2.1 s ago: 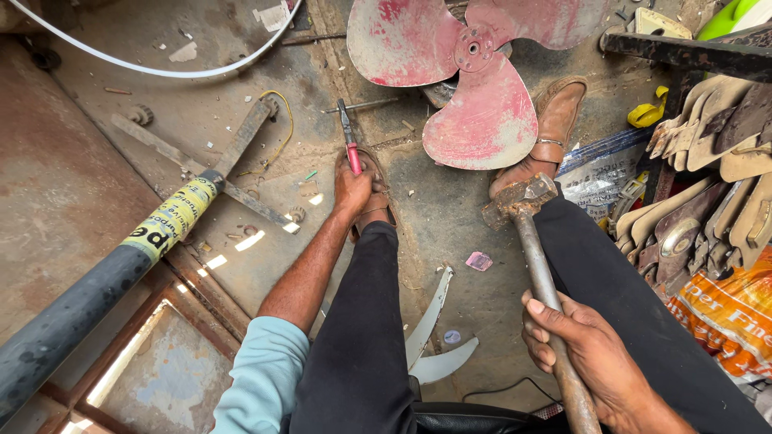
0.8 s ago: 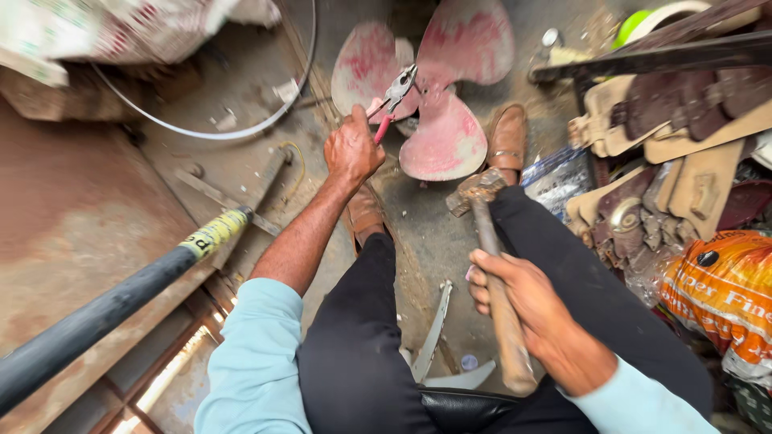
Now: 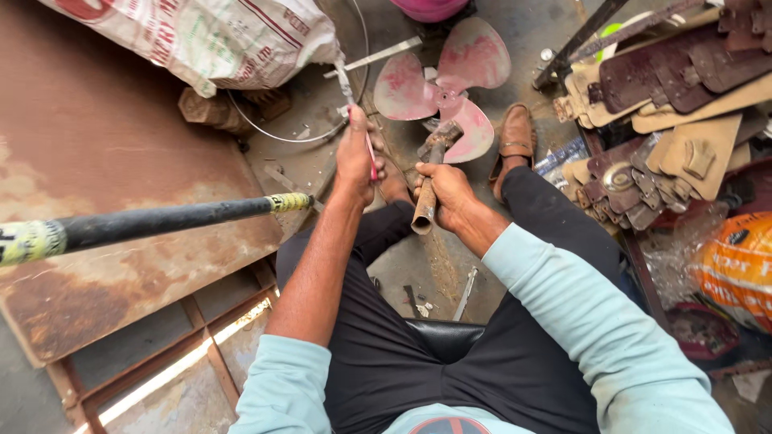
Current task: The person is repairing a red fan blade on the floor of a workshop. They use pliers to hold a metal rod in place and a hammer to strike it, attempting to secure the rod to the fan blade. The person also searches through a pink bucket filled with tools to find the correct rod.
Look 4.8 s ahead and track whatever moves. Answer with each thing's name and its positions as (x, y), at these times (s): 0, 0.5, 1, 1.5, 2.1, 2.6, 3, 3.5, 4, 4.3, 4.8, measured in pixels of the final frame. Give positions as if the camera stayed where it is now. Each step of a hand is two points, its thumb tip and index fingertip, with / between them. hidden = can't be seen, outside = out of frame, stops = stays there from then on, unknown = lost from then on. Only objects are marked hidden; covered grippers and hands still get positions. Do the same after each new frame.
pliers with pink handles: (353, 111) (363, 33) (316, 45) (302, 48) (309, 44) (316, 48) (315, 45) (320, 48) (324, 46) (334, 50) (388, 54)
thin metal rod: (374, 57) (327, 32) (282, 9) (268, 11) (274, 11) (281, 14) (281, 15) (286, 16) (293, 1) outside outside
hammer with metal pipe handle: (432, 172) (474, 126) (472, 111) (462, 113) (480, 76) (453, 116) (467, 90) (455, 122) (459, 146) (456, 159) (455, 136)
left hand: (356, 109)/(375, 127) (365, 33)/(386, 43) (348, 32)/(343, 41) (340, 38)/(332, 43) (347, 34)/(336, 37) (353, 39)/(342, 42) (354, 36)/(343, 39) (358, 39)/(347, 41) (361, 39)/(354, 41) (367, 45)/(367, 52) (410, 57)/(407, 63)
right hand: (420, 164)/(421, 170) (459, 148)/(463, 155) (472, 140)/(466, 155) (460, 131)/(459, 150) (480, 88)/(469, 107) (454, 135)/(451, 155) (468, 116)/(460, 139) (454, 135)/(455, 151) (446, 149)/(451, 162) (441, 160)/(442, 172) (435, 136)/(429, 148)

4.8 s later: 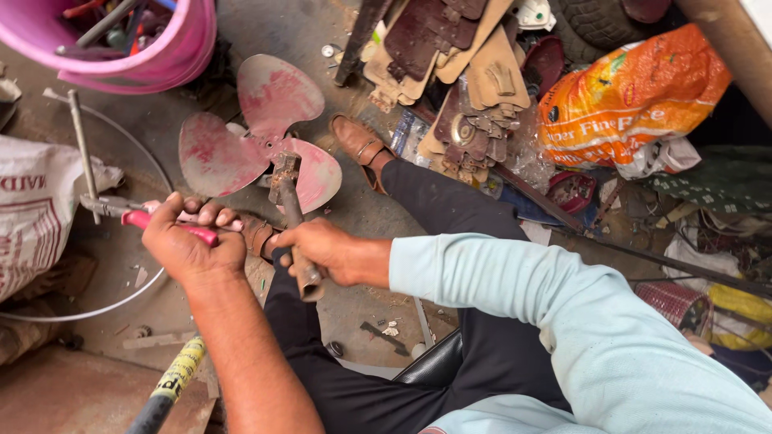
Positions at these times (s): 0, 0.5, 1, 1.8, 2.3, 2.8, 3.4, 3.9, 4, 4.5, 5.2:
pliers with pink handles: (145, 216) (164, 205) (145, 206) (134, 208) (131, 208) (121, 207) (120, 214) (117, 226) stops
thin metal rod: (84, 154) (110, 142) (90, 143) (77, 144) (76, 143) (59, 141) (36, 151) (51, 169) (50, 169) (35, 170) (41, 172)
hammer with metal pipe handle: (294, 219) (299, 222) (297, 225) (299, 227) (301, 227) (301, 229) (305, 228) stops
left hand: (173, 195)/(176, 204) (191, 187)/(187, 194) (177, 190)/(176, 196) (161, 191)/(167, 202) (152, 188)/(162, 200) (80, 226)/(148, 191) (97, 221)/(144, 198) (128, 197)/(143, 213) stops
right hand: (276, 239)/(281, 250) (278, 239)/(280, 251) (279, 242)/(284, 254) (280, 244)/(287, 256) (283, 245)/(289, 257) (283, 248)/(291, 260) (288, 246)/(295, 258) (290, 247)/(297, 258) stops

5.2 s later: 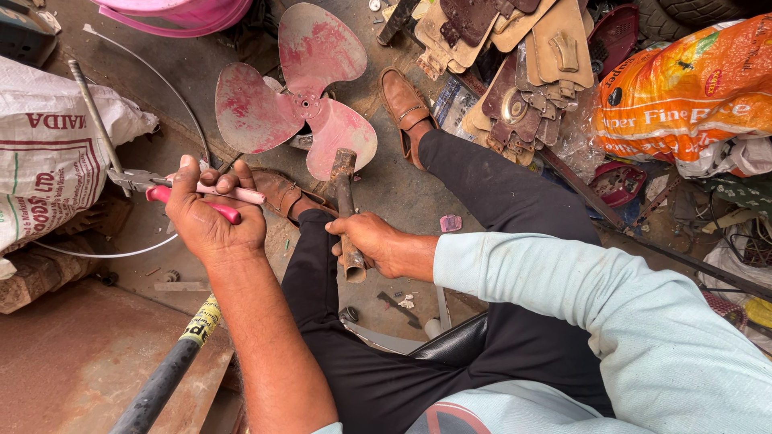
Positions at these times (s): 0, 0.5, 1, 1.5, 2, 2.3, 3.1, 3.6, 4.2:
pliers with pink handles: (164, 188) (167, 187) (166, 189) (147, 188) (148, 187) stops
thin metal rod: (99, 124) (102, 125) (93, 128) (82, 153) (85, 147) (106, 141) (100, 130) (89, 127) (86, 126)
hammer with metal pipe handle: (347, 210) (345, 212) (339, 216) (325, 220) (319, 220) (314, 214) stops
left hand: (184, 159)/(189, 173) (186, 160)/(185, 176) (188, 161)/(189, 167) (168, 162)/(174, 172) (169, 163)/(173, 171) (165, 163)/(184, 168) (166, 166)/(184, 168) (189, 163)/(187, 162) (185, 163)/(183, 164)
right hand: (332, 226)/(336, 237) (332, 228)/(337, 238) (330, 228)/(334, 237) (325, 226)/(332, 236) (323, 222)/(329, 231) (322, 210)/(328, 222) stops

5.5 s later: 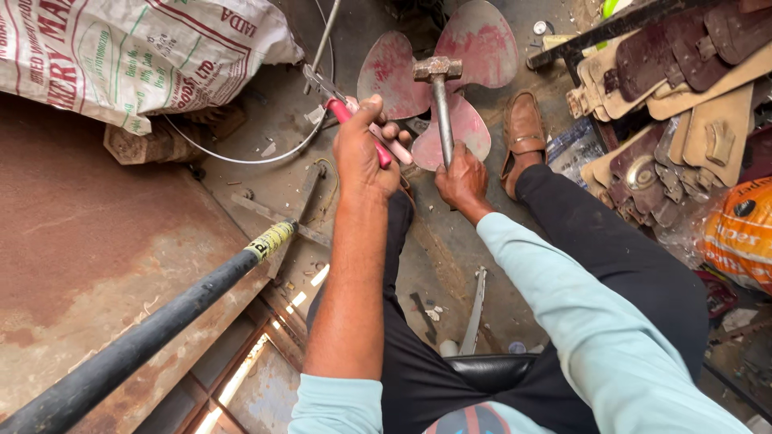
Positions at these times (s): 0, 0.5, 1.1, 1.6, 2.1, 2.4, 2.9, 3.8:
pliers with pink handles: (345, 111) (341, 105) (330, 119) (340, 113) (351, 113) (349, 107) (321, 105) (440, 217)
thin metal rod: (323, 43) (324, 20) (290, 48) (289, 46) (306, 49) (302, 42) (263, 44) (485, 186)
hammer with metal pipe handle: (444, 118) (434, 117) (434, 104) (421, 97) stops
left hand: (375, 100)/(374, 105) (373, 95)/(371, 99) (360, 101)/(359, 109) (371, 94)/(362, 96) (381, 96)/(369, 98) (379, 90)/(369, 93) (343, 83)/(351, 94) (474, 232)/(470, 235)
right hand: (442, 168)/(456, 152) (443, 176)/(449, 147) (426, 114)/(436, 91) outside outside outside (446, 83)/(442, 80) outside

